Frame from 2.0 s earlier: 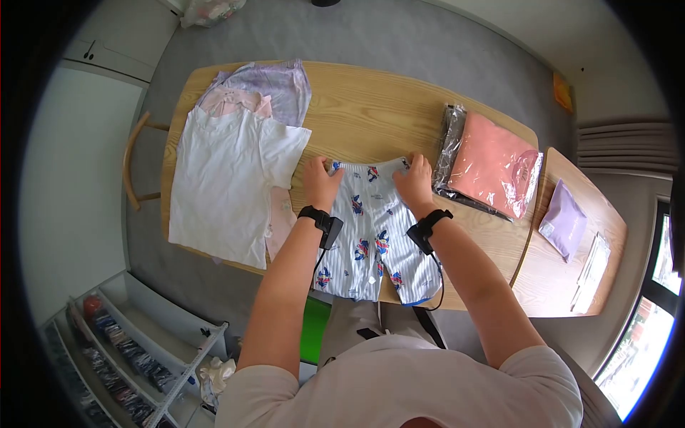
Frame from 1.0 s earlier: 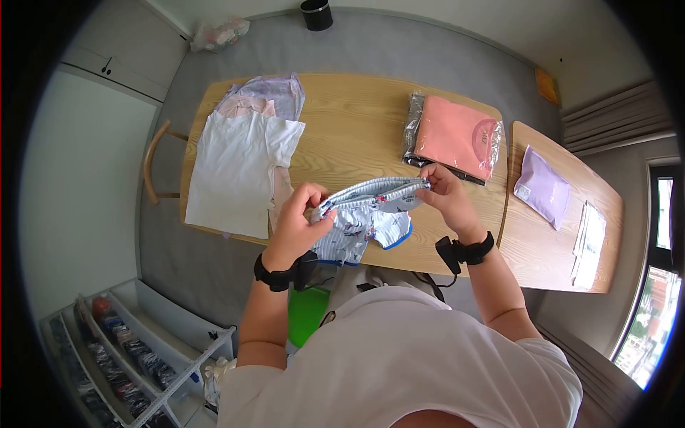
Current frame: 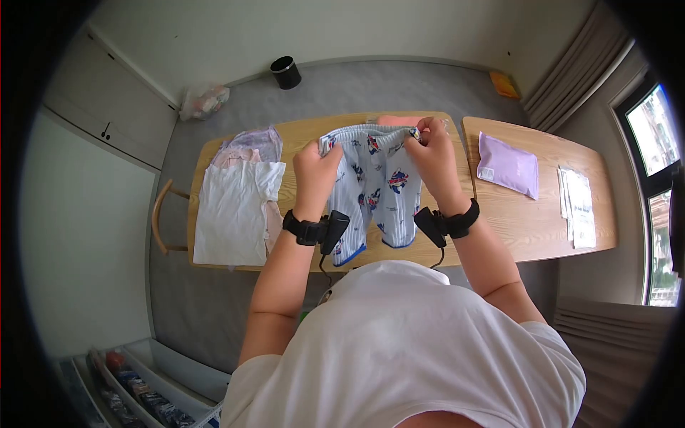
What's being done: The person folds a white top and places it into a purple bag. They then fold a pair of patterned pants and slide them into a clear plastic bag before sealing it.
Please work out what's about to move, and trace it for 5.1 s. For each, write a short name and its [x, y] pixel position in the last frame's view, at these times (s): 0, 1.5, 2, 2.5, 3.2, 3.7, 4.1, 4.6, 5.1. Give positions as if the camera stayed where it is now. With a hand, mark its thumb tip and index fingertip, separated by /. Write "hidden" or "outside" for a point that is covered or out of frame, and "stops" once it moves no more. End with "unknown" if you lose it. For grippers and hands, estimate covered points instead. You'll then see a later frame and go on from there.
light blue patterned pants: [370, 184] [351, 193] [352, 227] [364, 223] [350, 176] [348, 171] [350, 177] [337, 213] [377, 216]
left hand: [341, 147]/[340, 152] [317, 192]/[319, 183] [317, 212]/[322, 194] [354, 215]/[342, 201] [339, 154]/[338, 160] [349, 161]/[344, 157] [338, 168]/[343, 139] [277, 196]/[291, 147] [319, 207]/[316, 200]
right hand: [405, 142]/[413, 134] [387, 205]/[388, 162] [377, 213]/[370, 195] [366, 211]/[364, 197] [363, 191]/[360, 172] [351, 202]/[344, 182] [411, 199]/[407, 180] [406, 231]/[402, 219] [435, 203]/[438, 201]

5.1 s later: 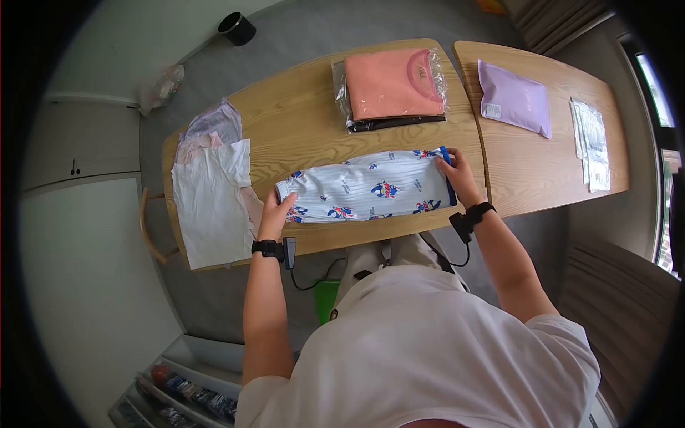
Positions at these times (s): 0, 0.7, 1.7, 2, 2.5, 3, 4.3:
light blue patterned pants: [366, 188] [362, 184] [378, 178] [386, 181] [390, 178] [397, 176] [414, 172]
clear CINCI BEAR plastic bag: [592, 144] [592, 144] [592, 144] [592, 144] [592, 144] [592, 144] [596, 160]
left hand: [294, 194]/[290, 184] [306, 204]/[302, 206] [371, 216]/[361, 200] [360, 217]/[357, 204] [378, 216]/[382, 198] [375, 223]/[386, 203] [411, 248]/[405, 235]
right hand: [436, 161]/[439, 155] [422, 166]/[423, 172] [366, 189]/[371, 185] [409, 176]/[413, 169] [415, 175]/[427, 162] [431, 169]/[442, 153] [590, 186]/[588, 187]

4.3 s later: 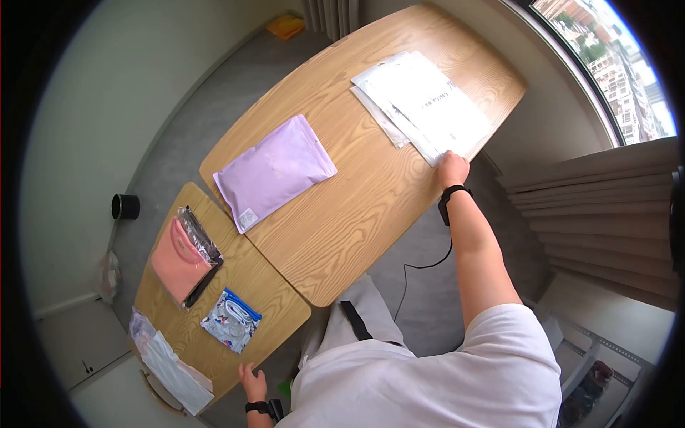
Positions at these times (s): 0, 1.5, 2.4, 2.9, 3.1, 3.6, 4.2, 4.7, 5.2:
clear CINCI BEAR plastic bag: [439, 116] [213, 402] [173, 390] [176, 382] [190, 390] [186, 388] [177, 392] [185, 379] [197, 370]
left hand: [260, 374]/[252, 366] [203, 411]/[205, 410] [167, 405]/[175, 403] [165, 397]/[174, 398] [168, 396]/[178, 397] [167, 408]/[176, 409] [176, 408]/[178, 409] [197, 409]/[199, 412] [204, 362]/[207, 366]
right hand: [446, 158]/[446, 161] [178, 392]/[178, 389] [178, 410]/[181, 403] [172, 396]/[182, 395] [174, 403]/[182, 400] [168, 390]/[179, 387] [204, 396]/[198, 394] [204, 388]/[189, 377] [222, 367]/[216, 362]

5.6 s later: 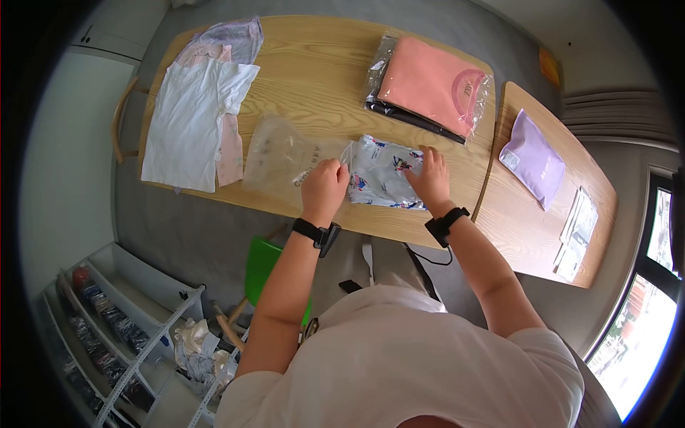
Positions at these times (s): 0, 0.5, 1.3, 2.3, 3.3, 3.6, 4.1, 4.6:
light blue patterned pants: [385, 173] [387, 172] [441, 179] [409, 184] [381, 199] [377, 174] [380, 200] [361, 189]
clear CINCI BEAR plastic bag: [291, 160] [299, 160] [304, 164] [320, 162] [353, 150] [360, 158] [352, 180] [351, 176]
left hand: [345, 167]/[337, 174] [350, 160]/[340, 171] [353, 159]/[343, 166] [366, 164]/[361, 177] [409, 189]/[400, 191] [413, 199]/[403, 200] [325, 192]/[333, 194] [354, 202]/[362, 216]
right hand: [411, 168]/[422, 148] [405, 174]/[409, 173] [452, 181]/[437, 166] [433, 185]/[409, 171] [385, 208]/[375, 194] [388, 193]/[386, 179] [392, 191]/[371, 182] [383, 192]/[382, 165]

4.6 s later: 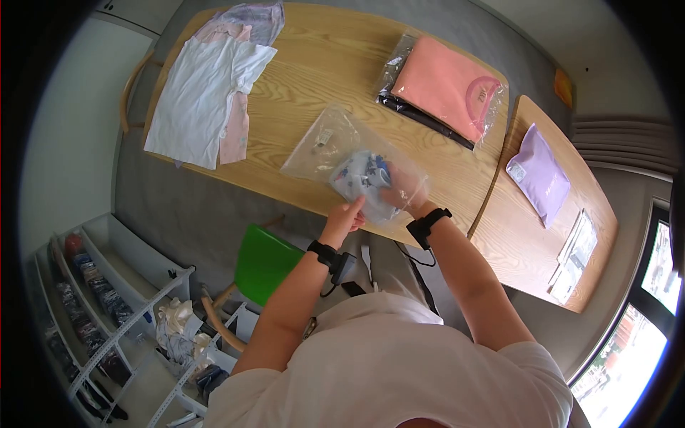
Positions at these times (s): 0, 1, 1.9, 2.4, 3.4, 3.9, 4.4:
light blue patterned pants: [364, 182] [345, 167] [339, 161] [341, 163] [336, 164] [306, 151] [309, 154]
clear CINCI BEAR plastic bag: [355, 168] [339, 169] stops
left hand: [355, 194]/[361, 210] [341, 217]/[344, 222] [343, 211]/[347, 214] [344, 210]/[349, 213] [353, 219]/[358, 225] [360, 226]/[365, 233] [357, 228]/[363, 238]
right hand: [386, 188]/[387, 160] [364, 162]/[369, 142] [357, 177]/[363, 168] [350, 196]/[356, 180] [360, 177]/[371, 170] [337, 165]/[330, 152] [335, 199]/[319, 189]

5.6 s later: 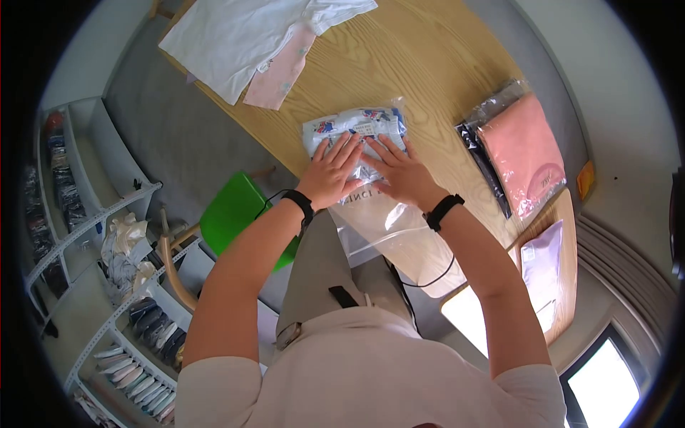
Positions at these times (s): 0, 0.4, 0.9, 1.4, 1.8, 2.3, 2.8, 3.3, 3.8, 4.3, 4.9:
light blue patterned pants: [355, 139] [357, 148] [438, 297] [518, 385] [517, 414] [530, 406] [521, 403] [520, 407] [517, 413] [511, 415] [503, 419]
clear CINCI BEAR plastic bag: [362, 180] [367, 180] [444, 294] [537, 378] [550, 401] [551, 395] [542, 391] [540, 396] [538, 402] [533, 405] [524, 410]
left hand: [357, 184]/[359, 151] [330, 225]/[352, 215] [372, 260]/[390, 247] [550, 407]/[559, 376] [591, 427]/[608, 394] [575, 391]/[571, 381] [564, 391]/[574, 379] [560, 398]/[571, 389] [558, 411]/[567, 407] [553, 419]/[561, 415] [543, 427]/[551, 424]
right hand: [376, 185]/[365, 157] [423, 202]/[423, 200] [529, 283]/[516, 287] [556, 366]/[553, 352] [576, 380]/[565, 368] [563, 394]/[552, 382] [556, 385]/[547, 374] [554, 390]/[543, 380] [550, 392]/[539, 380] [542, 392]/[534, 380] [533, 395]/[525, 382]

